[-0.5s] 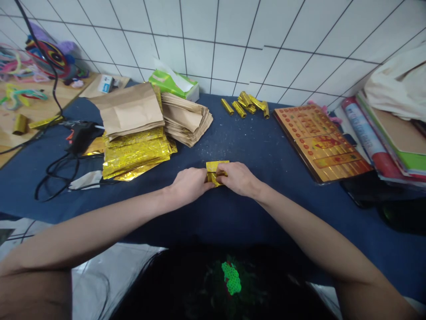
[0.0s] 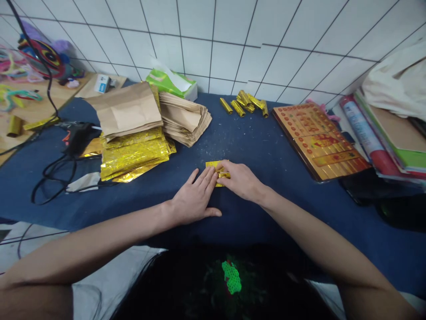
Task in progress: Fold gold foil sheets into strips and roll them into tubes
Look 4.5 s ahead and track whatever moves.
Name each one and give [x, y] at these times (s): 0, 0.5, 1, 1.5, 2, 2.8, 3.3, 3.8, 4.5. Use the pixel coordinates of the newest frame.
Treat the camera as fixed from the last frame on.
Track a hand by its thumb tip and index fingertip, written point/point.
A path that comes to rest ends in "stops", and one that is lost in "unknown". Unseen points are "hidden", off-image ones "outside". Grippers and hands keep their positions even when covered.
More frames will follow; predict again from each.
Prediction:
left hand: [222, 214]/[217, 176] [222, 217]/[223, 180] [224, 220]/[223, 181] [223, 222]/[223, 180] [203, 227]/[213, 190] [216, 235]/[223, 192] [216, 233]/[221, 191] stops
right hand: [221, 178]/[218, 173] [231, 178]/[229, 173] [233, 177]/[230, 177] [216, 209]/[219, 175] [217, 208]/[219, 174] [233, 180]/[225, 168] [219, 196]/[217, 168] [222, 195]/[218, 166] [224, 184]/[222, 157]

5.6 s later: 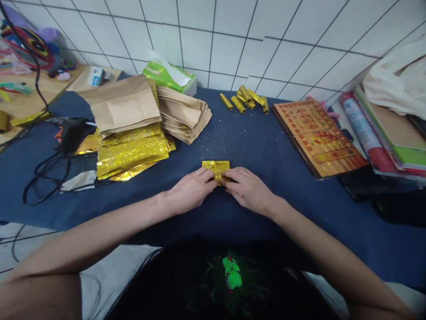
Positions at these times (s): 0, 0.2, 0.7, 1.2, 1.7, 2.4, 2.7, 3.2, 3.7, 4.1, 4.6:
left hand: [211, 188]/[216, 186] [213, 187]/[215, 187] [215, 186]/[218, 184] [213, 180]/[219, 182] [207, 177]/[211, 179] [206, 176]/[206, 177] [208, 182]/[211, 182] [215, 206]/[216, 180] [215, 206]/[216, 180] [211, 207]/[210, 183] [206, 186]/[207, 186]
right hand: [228, 187]/[222, 188] [227, 186]/[225, 189] [226, 183]/[224, 187] [226, 181]/[222, 183] [227, 178]/[225, 182] [228, 178]/[228, 180] [229, 178]/[228, 181] [232, 189]/[229, 180] [222, 208]/[222, 182] [225, 205]/[223, 182] [230, 183]/[222, 181]

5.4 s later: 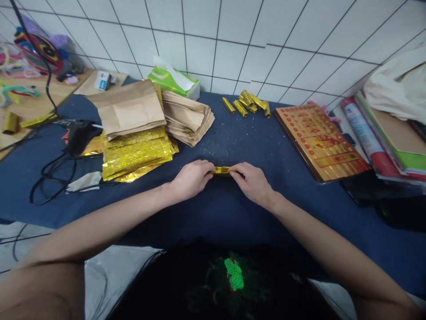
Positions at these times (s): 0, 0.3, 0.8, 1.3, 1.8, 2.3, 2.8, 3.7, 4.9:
small folded gold foil sheet: [222, 170] [221, 172] [220, 172] [219, 176] [228, 175] [231, 185] [232, 191] [229, 187] [219, 170]
left hand: [210, 175]/[214, 176] [211, 170]/[213, 171] [214, 170]/[213, 170] [214, 175]/[210, 174] [217, 176]/[214, 179] [218, 185]/[229, 181] [215, 187]/[229, 184] [215, 181]/[217, 182] [211, 159]/[210, 165]
right hand: [233, 171]/[228, 174] [232, 168]/[227, 169] [230, 168]/[226, 171] [228, 169]/[224, 172] [237, 175]/[229, 166] [238, 183]/[232, 190] [238, 190]/[238, 197] [232, 195]/[227, 195] [228, 174]/[226, 178]

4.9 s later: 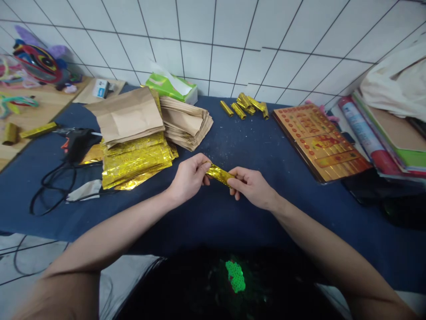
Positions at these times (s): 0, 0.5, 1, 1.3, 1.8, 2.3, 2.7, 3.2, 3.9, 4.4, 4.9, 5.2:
small folded gold foil sheet: [220, 174] [221, 176] [225, 163] [227, 165] [226, 169] [224, 171] [227, 171] [230, 177] [227, 176] [227, 178] [230, 179] [232, 181]
left hand: [211, 163]/[210, 170] [222, 168]/[215, 172] [218, 164]/[220, 165] [217, 165]/[220, 166] [217, 179]/[217, 172] [225, 197]/[225, 174] [227, 195]/[227, 173] [226, 196]/[229, 171] [227, 212]/[230, 180] [227, 216]/[232, 181] [230, 215]/[235, 185] [231, 215]/[236, 186]
right hand: [228, 178]/[227, 182] [230, 176]/[227, 183] [235, 166]/[230, 169] [239, 166]/[233, 166] [236, 177]/[232, 170] [235, 185]/[232, 171] [231, 197]/[231, 175] [225, 226]/[227, 186] [221, 231]/[225, 192] [230, 174]/[221, 166] [223, 166]/[223, 169] [224, 169]/[227, 172]

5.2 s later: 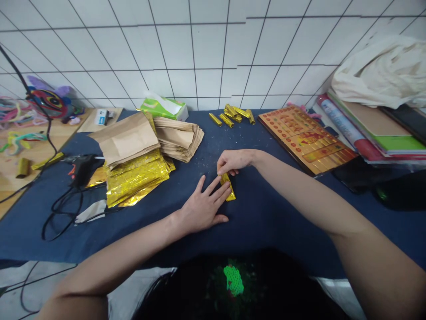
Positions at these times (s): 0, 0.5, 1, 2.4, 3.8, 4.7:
small folded gold foil sheet: [228, 186] [226, 186] [225, 182] [222, 180] [220, 176] [222, 176]
left hand: [230, 219]/[232, 190] [229, 219]/[232, 193] [231, 220]/[232, 193] [230, 220]/[227, 195] [218, 203]/[215, 177] [226, 218]/[219, 183]
right hand: [218, 175]/[222, 178] [219, 175]/[223, 176] [219, 168]/[223, 170] [219, 168]/[224, 147] [226, 206]/[225, 180] [230, 191]/[227, 175]

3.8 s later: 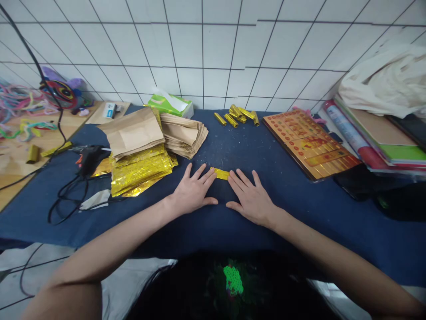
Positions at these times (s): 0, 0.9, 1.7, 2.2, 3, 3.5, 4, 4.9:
left hand: [218, 200]/[217, 176] [226, 215]/[220, 182] [232, 232]/[227, 192] [217, 204]/[215, 178] [225, 205]/[220, 174] [233, 220]/[224, 185] [232, 218]/[223, 185] [240, 219]/[237, 181]
right hand: [226, 204]/[226, 179] [231, 189]/[228, 174] [226, 194]/[222, 173] [230, 195]/[228, 175] [230, 199]/[229, 177] [227, 190]/[226, 171] [226, 191]/[222, 174] [230, 209]/[228, 185]

